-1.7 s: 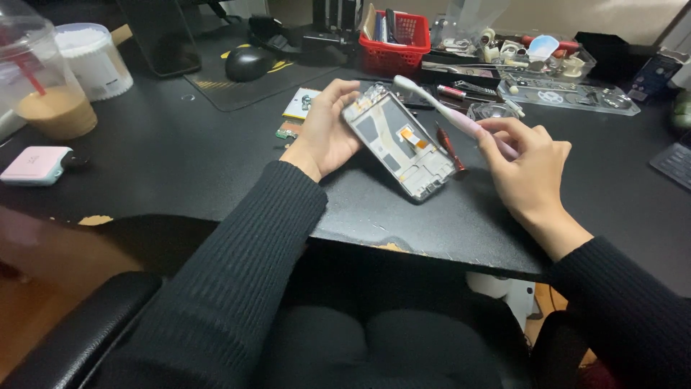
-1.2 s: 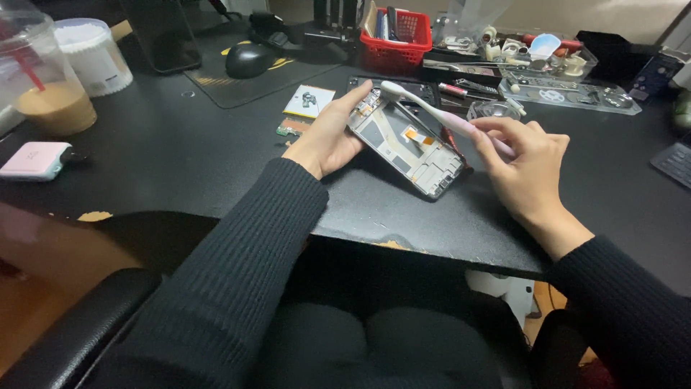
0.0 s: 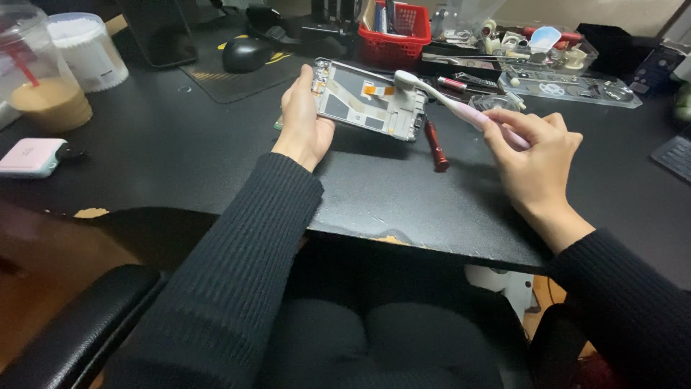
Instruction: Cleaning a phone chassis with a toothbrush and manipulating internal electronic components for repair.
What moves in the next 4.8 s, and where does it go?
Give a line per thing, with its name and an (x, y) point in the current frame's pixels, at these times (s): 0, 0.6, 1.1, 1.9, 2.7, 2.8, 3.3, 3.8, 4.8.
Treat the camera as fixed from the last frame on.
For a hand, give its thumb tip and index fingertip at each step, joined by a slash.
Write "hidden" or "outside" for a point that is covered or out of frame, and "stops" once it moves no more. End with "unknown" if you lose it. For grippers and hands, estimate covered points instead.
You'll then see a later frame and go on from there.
phone chassis with orange flex cable: (368, 100) (409, 124) (396, 107) (390, 101) (400, 117) (399, 116) (401, 117) (393, 103) (402, 125)
left hand: (305, 68)/(319, 74) (361, 81)/(374, 87) (346, 73)/(358, 77) (333, 76)/(346, 78) (349, 81)/(360, 85) (348, 81)/(361, 85) (357, 73)/(377, 81) (341, 75)/(357, 63) (370, 115)/(357, 110)
right hand: (483, 122)/(484, 118) (470, 127)/(472, 120) (469, 126)/(473, 119) (492, 118)/(490, 114) (476, 122)/(477, 120) (479, 120)/(477, 123) (483, 123)/(484, 119) (490, 122)/(488, 123) (477, 128)/(479, 126)

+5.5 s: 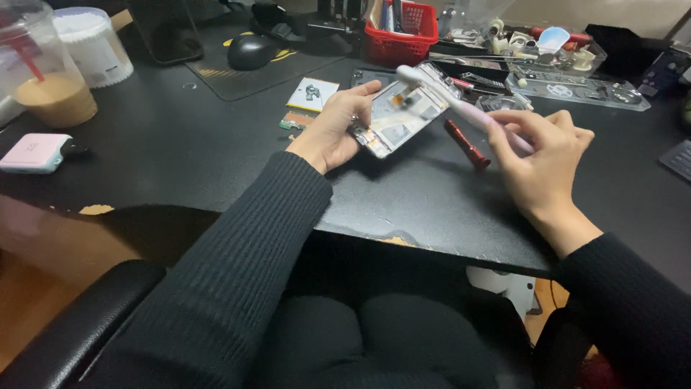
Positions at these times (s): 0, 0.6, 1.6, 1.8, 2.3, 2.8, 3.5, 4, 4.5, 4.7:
pink and white toothbrush: (466, 110) (447, 133) (477, 110) (488, 101) stops
phone chassis with orange flex cable: (403, 110) (394, 103) (382, 118) (386, 128) (390, 137) (406, 154) stops
small circuit board: (312, 93) (312, 93) (312, 93) (312, 93) (312, 93) (312, 93) (312, 93) (312, 86) (310, 74) (324, 78)
left hand: (369, 122)/(382, 84) (370, 124)/(391, 87) (366, 91)/(377, 94) (362, 96)/(375, 96) (373, 101)/(374, 93) (380, 120)/(381, 118) (321, 82)/(297, 86) (315, 90)/(312, 81) (315, 70)/(320, 62) (329, 56)/(339, 44)
right hand: (487, 124)/(488, 119) (466, 141)/(468, 135) (503, 124)/(498, 126) (513, 118)/(504, 124) (514, 118)/(507, 124) (516, 120)/(507, 127) (515, 120)/(507, 127) (509, 123)/(502, 129) (505, 123)/(500, 127) (507, 121)/(504, 123)

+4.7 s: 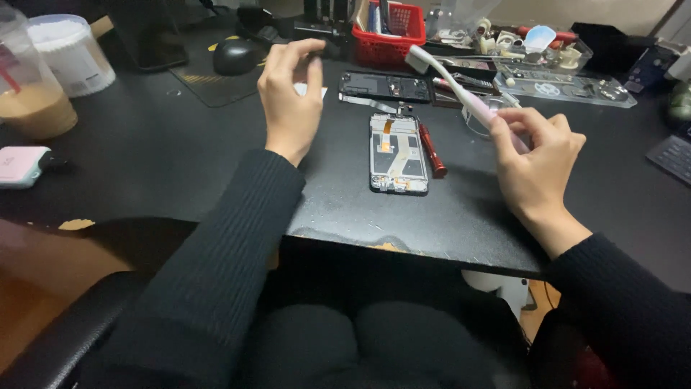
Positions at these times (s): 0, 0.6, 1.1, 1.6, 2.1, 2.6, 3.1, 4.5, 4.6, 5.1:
pink and white toothbrush: (474, 104) (446, 113) (435, 125) (442, 118) (436, 123) (443, 116) (444, 112) (448, 111) (448, 110) (443, 116)
small circuit board: (309, 82) (360, 93) (366, 106) (361, 89) (369, 104) (373, 98) (369, 90) (373, 96) (372, 94) (375, 101)
left hand: (314, 60)/(324, 47) (373, 99)/(368, 86) (382, 119)/(382, 114) (369, 101)/(377, 93) (377, 119)/(363, 90) (370, 101)/(351, 77) (370, 97)/(355, 75) (375, 105)/(370, 90) stops
right hand: (495, 121)/(492, 123) (464, 126)/(464, 126) (455, 135)/(452, 132) (459, 130)/(459, 127) (455, 135)/(455, 132) (459, 129)/(462, 125) (463, 125)/(465, 119) (466, 125)/(469, 122) (469, 126)/(468, 121) (464, 127)/(465, 124)

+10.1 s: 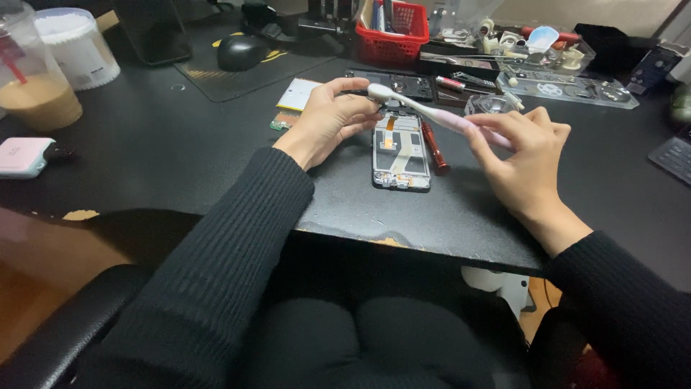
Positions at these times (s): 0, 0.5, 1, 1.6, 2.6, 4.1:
pink and white toothbrush: (444, 117) (453, 111) (456, 108) (446, 116) (452, 113) (444, 117)

